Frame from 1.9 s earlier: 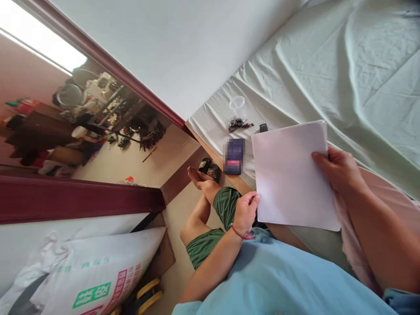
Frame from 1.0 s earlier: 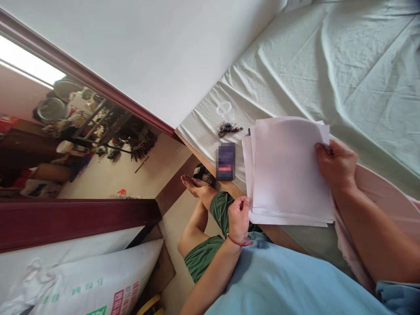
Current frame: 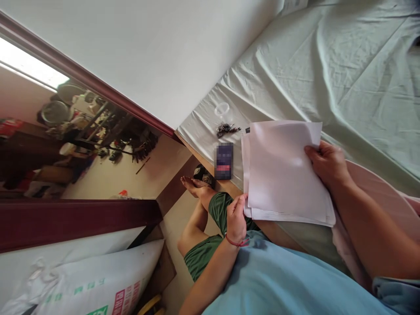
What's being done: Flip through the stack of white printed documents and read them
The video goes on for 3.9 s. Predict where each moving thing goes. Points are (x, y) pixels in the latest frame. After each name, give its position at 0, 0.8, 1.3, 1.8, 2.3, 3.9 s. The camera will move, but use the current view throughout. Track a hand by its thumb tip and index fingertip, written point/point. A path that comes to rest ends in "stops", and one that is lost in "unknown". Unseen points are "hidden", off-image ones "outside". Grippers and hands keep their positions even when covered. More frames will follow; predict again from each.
left hand: (243, 196)/(250, 194) (251, 196)/(254, 196) (253, 196)/(254, 199) (245, 193)/(249, 202) (247, 194)/(248, 204) (250, 193)/(248, 206)
right hand: (305, 149)/(301, 149) (305, 149)/(301, 151) (303, 150)/(302, 150) (299, 153)/(298, 152) (299, 154)/(296, 152) (304, 153)/(310, 157)

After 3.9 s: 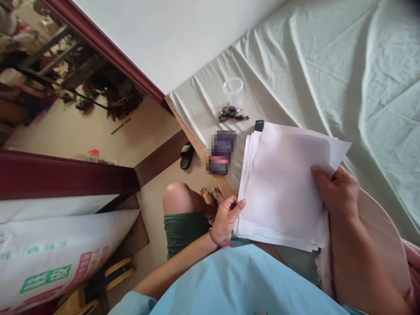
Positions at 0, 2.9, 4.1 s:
left hand: (246, 199)/(239, 209) (249, 163)/(246, 175) (248, 165)/(248, 171)
right hand: (314, 168)/(317, 172) (346, 164)/(342, 161) (323, 164)/(320, 166)

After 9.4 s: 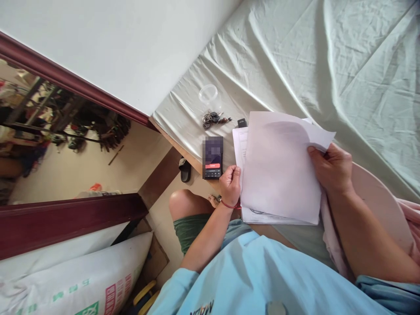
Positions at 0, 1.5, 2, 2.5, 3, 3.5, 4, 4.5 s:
left hand: (238, 167)/(241, 171) (240, 172)/(251, 163) (240, 167)/(232, 155) (237, 167)/(240, 166) (236, 167)/(241, 166) stops
right hand: (309, 149)/(309, 151) (335, 139)/(330, 137) (319, 143)/(320, 150) (304, 152)/(308, 153) (299, 154)/(297, 149) (297, 156)/(296, 150) stops

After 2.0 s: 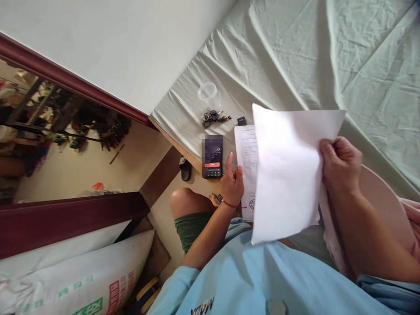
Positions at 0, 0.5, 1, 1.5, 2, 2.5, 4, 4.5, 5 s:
stack of white printed documents: (283, 173) (278, 172) (277, 173) (275, 172) (274, 172) (274, 172) (279, 172) (281, 172) (277, 173)
left hand: (240, 166)/(232, 154) (237, 166)/(240, 165) (236, 166)/(240, 165) (236, 166)/(240, 165) (233, 166)/(240, 170) (239, 166)/(242, 168) (236, 166)/(239, 165) (253, 169)/(245, 166) (247, 169)/(246, 170)
right hand: (320, 141)/(321, 149) (305, 151)/(309, 151) (300, 153)/(298, 148) (298, 154)/(297, 149) stops

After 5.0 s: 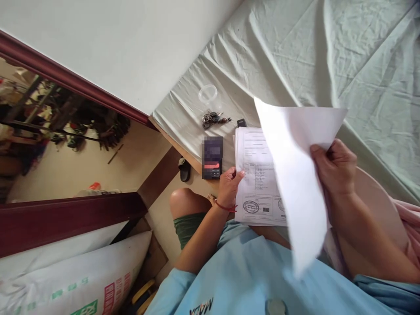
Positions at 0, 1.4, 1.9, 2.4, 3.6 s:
right hand: (311, 149)/(316, 153) (328, 145)/(331, 139) unknown

